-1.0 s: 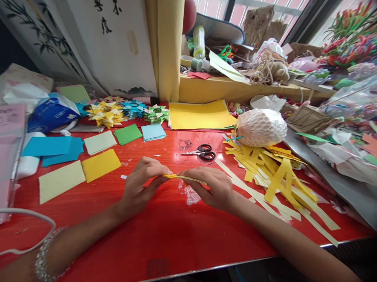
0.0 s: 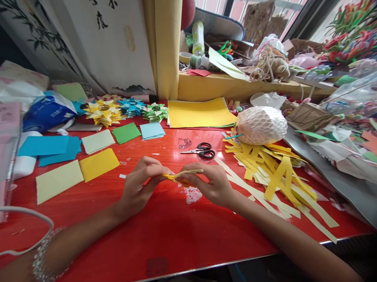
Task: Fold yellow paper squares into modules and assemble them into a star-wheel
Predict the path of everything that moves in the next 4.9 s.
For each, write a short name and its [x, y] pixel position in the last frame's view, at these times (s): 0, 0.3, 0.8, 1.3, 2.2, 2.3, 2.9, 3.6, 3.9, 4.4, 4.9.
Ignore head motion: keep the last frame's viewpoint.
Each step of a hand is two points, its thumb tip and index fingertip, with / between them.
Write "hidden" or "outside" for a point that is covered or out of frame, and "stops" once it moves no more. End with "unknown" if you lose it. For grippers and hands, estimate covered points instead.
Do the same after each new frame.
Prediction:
left hand: [163, 176]/[171, 174] [164, 176]/[171, 173] [165, 176]/[169, 174] [170, 177]/[174, 175] [169, 178]/[175, 176] [169, 178]/[175, 176] [171, 179]/[175, 178] stops
right hand: [186, 176]/[178, 180] [185, 176]/[178, 180] [186, 175]/[180, 176] [187, 175]/[181, 176] [186, 173]/[182, 174] [187, 172]/[183, 174] [187, 172]/[183, 177] [184, 173]/[176, 170] [186, 173]/[176, 172] [182, 171]/[173, 168] [183, 169]/[175, 168]

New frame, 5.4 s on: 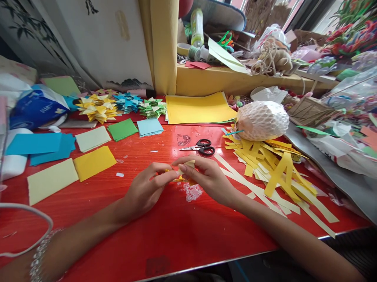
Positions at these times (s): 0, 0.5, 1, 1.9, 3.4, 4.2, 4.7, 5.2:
left hand: [168, 179]/[180, 175] [167, 179]/[180, 177] [168, 178]/[178, 178] [168, 178]/[178, 178] [169, 180]/[175, 175] [170, 182]/[175, 178] [170, 181]/[175, 175] [169, 180]/[172, 171]
right hand: [182, 167]/[174, 170] [184, 168]/[173, 166] [184, 169]/[177, 173] [185, 171]/[173, 169] [183, 176]/[176, 166] [183, 176]/[175, 166] [182, 175]/[172, 164] [184, 172]/[173, 164]

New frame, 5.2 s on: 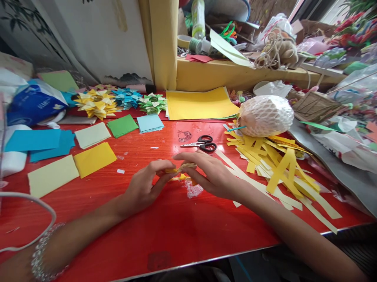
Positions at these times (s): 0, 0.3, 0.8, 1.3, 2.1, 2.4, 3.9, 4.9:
left hand: [170, 176]/[173, 167] [171, 176]/[173, 168] [171, 176]/[174, 168] [170, 176]/[174, 169] [171, 176]/[173, 169] [172, 179]/[175, 172] [173, 180]/[179, 175] [172, 183]/[185, 179]
right hand: [185, 168]/[174, 160] [186, 172]/[174, 163] [186, 171]/[176, 162] [186, 172]/[176, 165] [191, 172]/[172, 166] [192, 174]/[171, 165] [185, 170]/[182, 179] [184, 164]/[178, 172]

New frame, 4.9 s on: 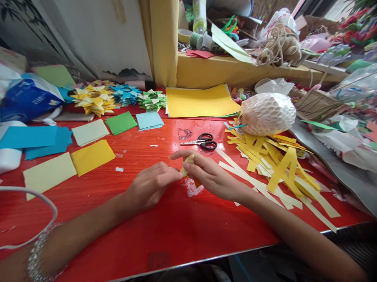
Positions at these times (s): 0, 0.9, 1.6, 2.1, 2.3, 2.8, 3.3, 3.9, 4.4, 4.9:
yellow and cream paper star-wheel: [186, 171] [185, 169] [185, 170] [183, 171] [185, 172] [185, 173] [185, 175] [184, 174] [177, 168] [177, 168]
left hand: [172, 182]/[185, 178] [170, 177]/[181, 178] [170, 175]/[177, 176] [172, 176]/[175, 171] [172, 176]/[176, 171] [171, 176]/[176, 171] [173, 178]/[178, 174] [174, 178]/[179, 173] [174, 170]/[174, 158] [170, 163]/[175, 153]
right hand: [185, 163]/[178, 171] [182, 166]/[173, 160] [183, 167]/[174, 162] [183, 169]/[175, 163] [183, 171]/[176, 165] [184, 171]/[177, 168] [185, 174]/[179, 169] [184, 172]/[179, 169] [185, 159]/[184, 169] [183, 158]/[187, 171]

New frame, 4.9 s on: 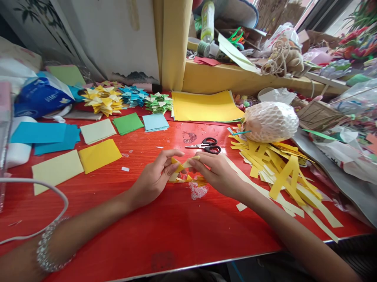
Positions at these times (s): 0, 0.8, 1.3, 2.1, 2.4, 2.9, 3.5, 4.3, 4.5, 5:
yellow and cream paper star-wheel: [184, 170] [184, 166] [185, 178] [184, 180] [186, 182] [178, 161] [184, 163] [184, 166] stops
left hand: [177, 165]/[182, 155] [176, 159]/[176, 151] [180, 161]/[179, 173] [183, 165]/[177, 171] [183, 169]/[176, 179] [172, 152]/[174, 157] [176, 158]/[178, 158] stops
right hand: [191, 160]/[194, 173] [189, 156]/[193, 174] [190, 155]/[193, 174] [186, 158]/[193, 167] [185, 161]/[197, 169] [188, 154]/[183, 155] [194, 158]/[190, 161] [194, 156]/[189, 159] [194, 156]/[188, 159] [194, 160]/[187, 157]

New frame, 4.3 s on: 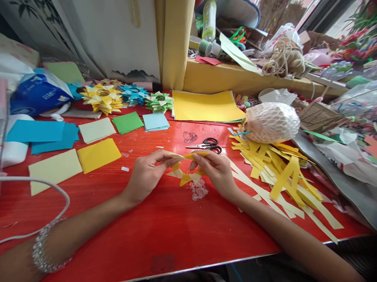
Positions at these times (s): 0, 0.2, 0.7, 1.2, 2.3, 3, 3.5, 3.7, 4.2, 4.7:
left hand: [178, 160]/[180, 160] [178, 160]/[181, 159] [179, 160]/[181, 159] [179, 160]/[181, 159] [178, 162]/[181, 160] [178, 163]/[181, 163] [175, 165]/[180, 164] stops
right hand: [196, 157]/[191, 159] [195, 157]/[190, 159] [196, 160]/[188, 157] [196, 162]/[186, 158] [195, 163]/[189, 159] [195, 165]/[189, 162] [197, 168]/[190, 167] stops

